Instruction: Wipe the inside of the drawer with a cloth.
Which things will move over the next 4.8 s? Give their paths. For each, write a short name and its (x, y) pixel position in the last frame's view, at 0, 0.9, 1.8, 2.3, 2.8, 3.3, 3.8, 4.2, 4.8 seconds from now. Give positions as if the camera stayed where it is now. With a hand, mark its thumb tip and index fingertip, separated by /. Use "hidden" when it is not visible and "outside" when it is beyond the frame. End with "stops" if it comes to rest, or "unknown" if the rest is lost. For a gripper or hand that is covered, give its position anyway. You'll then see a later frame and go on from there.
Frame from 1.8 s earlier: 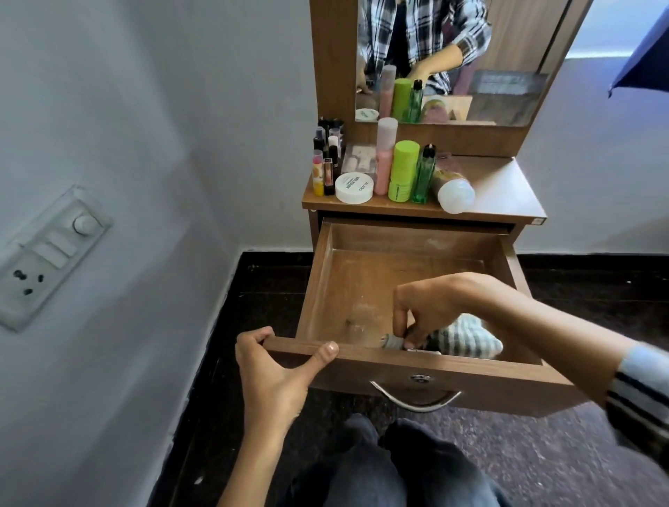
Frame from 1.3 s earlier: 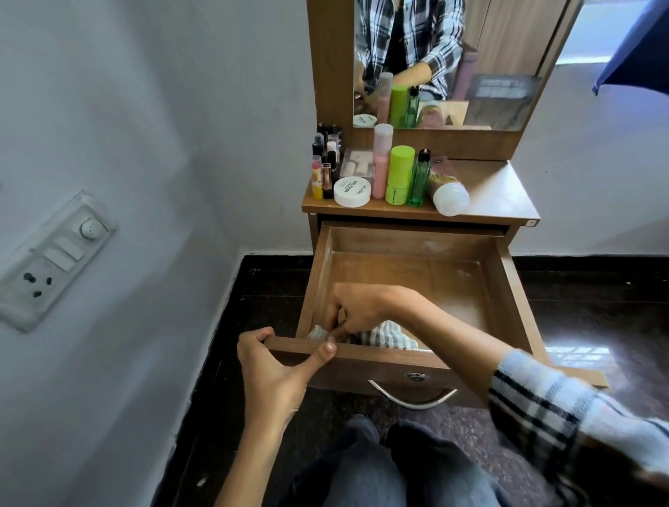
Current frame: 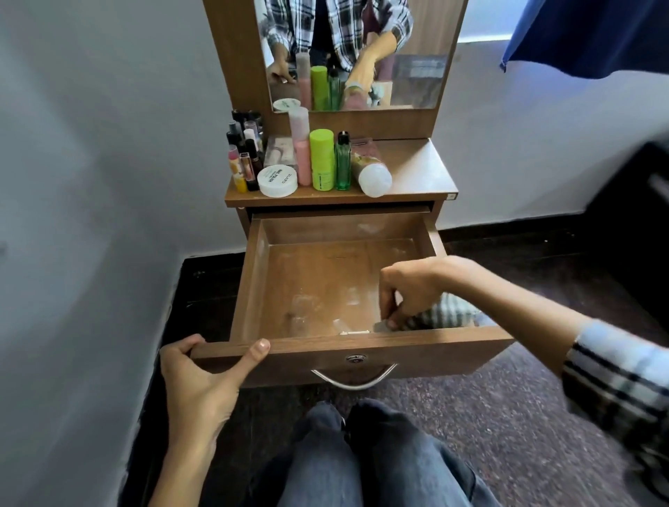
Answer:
grey and white checked cloth: (441, 314) (425, 319) (456, 318) (298, 258) (274, 274) (272, 268) (269, 260) (271, 266) (278, 284)
left hand: (265, 340)/(208, 332) (264, 343)/(203, 329) (266, 340)/(203, 327) (268, 339)/(229, 311) stops
right hand: (387, 327)/(381, 326) (372, 322)/(362, 330) (411, 327)/(411, 321) (302, 226)/(305, 223) (263, 254)/(271, 253) (270, 236)/(268, 243) (269, 231)/(265, 236) (268, 230)/(273, 239) (260, 249)/(271, 250)

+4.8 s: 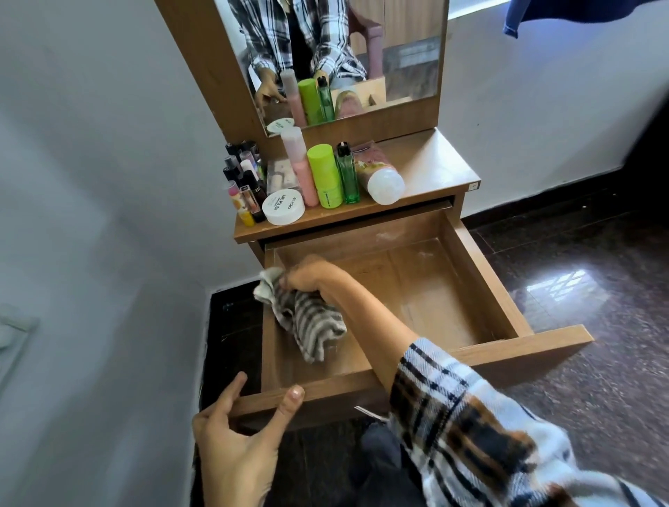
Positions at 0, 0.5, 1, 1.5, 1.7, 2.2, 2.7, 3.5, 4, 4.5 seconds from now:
grey and white checked cloth: (303, 315) (298, 346) (299, 355) (290, 335) (322, 265) (335, 240) (336, 250) (382, 236) (397, 238) (372, 233)
left hand: (304, 396)/(252, 363) (299, 390)/(246, 360) (298, 389)/(242, 360) (298, 385)/(240, 362) (299, 385)/(241, 360) (300, 385)/(237, 360) (306, 395)/(242, 363) (306, 393)/(240, 360) (306, 392)/(238, 362) (308, 392)/(244, 363)
right hand: (278, 281)/(289, 279) (283, 301)/(288, 302) (288, 313)/(287, 313) (280, 306)/(290, 298) (328, 240)/(328, 224) (325, 250)/(328, 253) (322, 276)/(334, 278) (370, 267)/(373, 270) (392, 269)/(388, 270) (361, 256)/(368, 261)

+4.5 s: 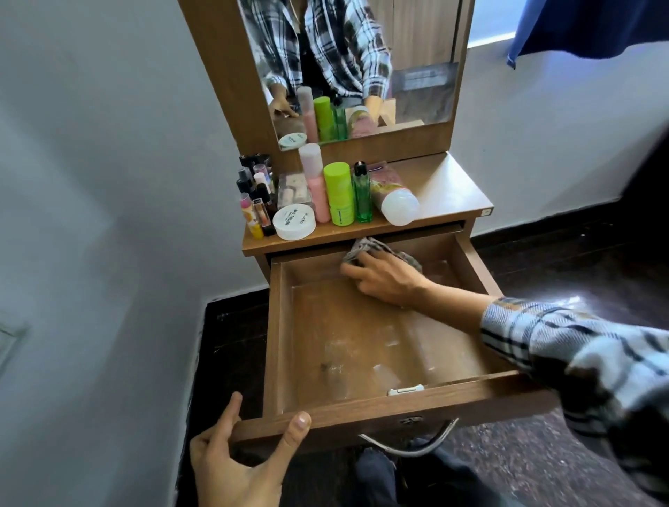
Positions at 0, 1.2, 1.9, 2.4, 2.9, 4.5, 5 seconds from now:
grey and white checked cloth: (380, 253) (437, 263) (457, 318) (464, 268) (502, 277) hidden (504, 299)
left hand: (316, 420)/(247, 384) (317, 422)/(247, 384) (318, 425)/(249, 384) (321, 428)/(253, 390) (315, 425)/(244, 391) (302, 420)/(239, 385) unknown
right hand: (369, 276)/(375, 281) (424, 250)/(410, 249) (442, 295)/(431, 275) (431, 268)/(423, 250) (448, 271)/(435, 252) unknown

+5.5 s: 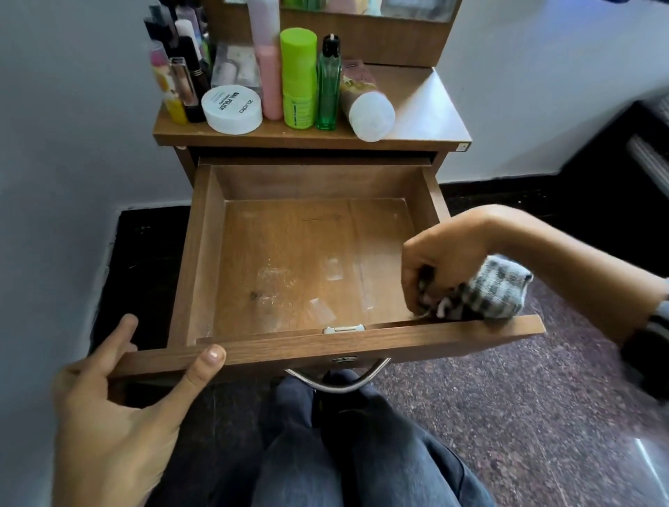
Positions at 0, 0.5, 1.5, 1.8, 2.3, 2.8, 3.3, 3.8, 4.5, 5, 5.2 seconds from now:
grey and white checked cloth: (484, 290) (451, 306) (461, 316) (425, 306) (447, 306) (333, 315) (324, 316) (290, 324) (294, 321) (380, 312) (401, 311)
right hand: (427, 294)/(408, 314) (409, 290)/(398, 304) (410, 311)/(410, 315) (375, 298)/(365, 315) (399, 303)/(395, 305) (290, 307)/(267, 313) (271, 311)/(259, 322) (234, 317)/(236, 329) (226, 325)/(245, 337) (334, 307)/(315, 321) (356, 304)/(343, 320)

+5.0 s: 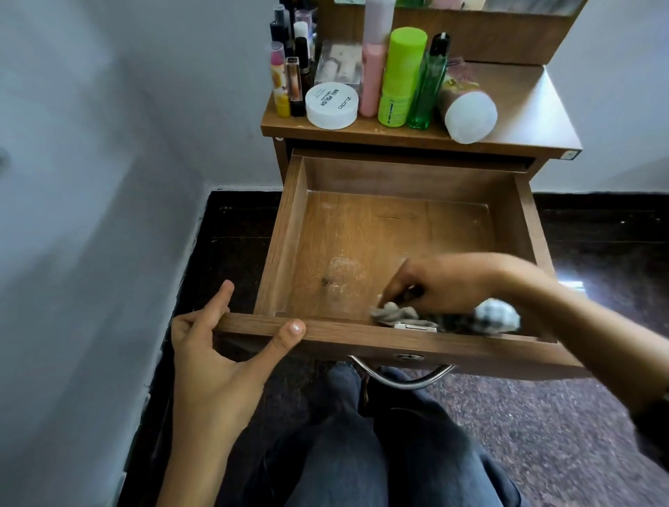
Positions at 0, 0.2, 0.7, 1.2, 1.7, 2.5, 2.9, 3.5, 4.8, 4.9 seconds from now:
grey and white checked cloth: (450, 318) (472, 321) (490, 316) (514, 303) (314, 302) (526, 319) (501, 310) (372, 245) (340, 232) (338, 228)
left hand: (300, 327)/(234, 266) (298, 328)/(235, 266) (299, 323)/(231, 270) (301, 323)/(232, 276) (302, 328)/(240, 285) (301, 325)/(235, 281) (299, 323)/(233, 276) (296, 326)/(230, 271) stops
right hand: (402, 305)/(381, 315) (425, 306)/(408, 319) (466, 308)/(476, 313) (481, 272)/(463, 271) (317, 288)/(288, 299) (520, 305)/(468, 299) (494, 286)/(464, 283) (360, 216)/(359, 210) (309, 205)/(306, 184) (317, 209)/(313, 181)

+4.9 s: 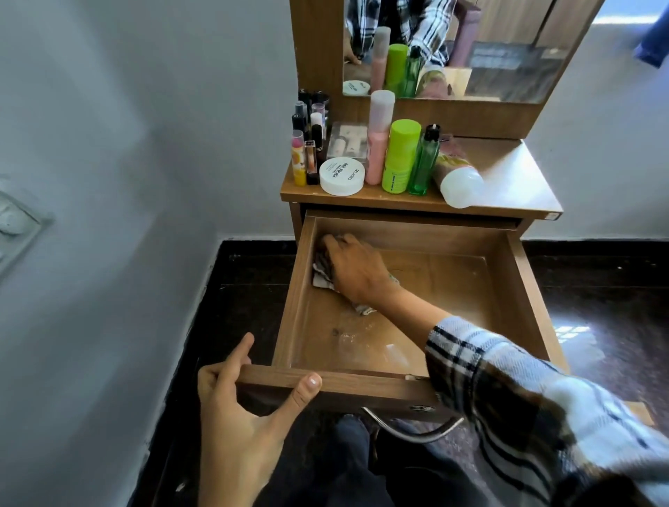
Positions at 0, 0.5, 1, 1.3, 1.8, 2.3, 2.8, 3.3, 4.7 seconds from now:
grey and white checked cloth: (347, 280) (443, 284) (364, 284) (349, 280) (342, 321) (364, 275) (443, 289) (442, 303) (448, 298)
right hand: (328, 263)/(324, 238) (427, 273)/(433, 250) (335, 274)/(348, 246) (314, 278)/(325, 247) (331, 327)/(322, 295) (321, 268)/(327, 234) (402, 265)/(418, 247) (420, 263)/(458, 249) (459, 267)/(477, 254)

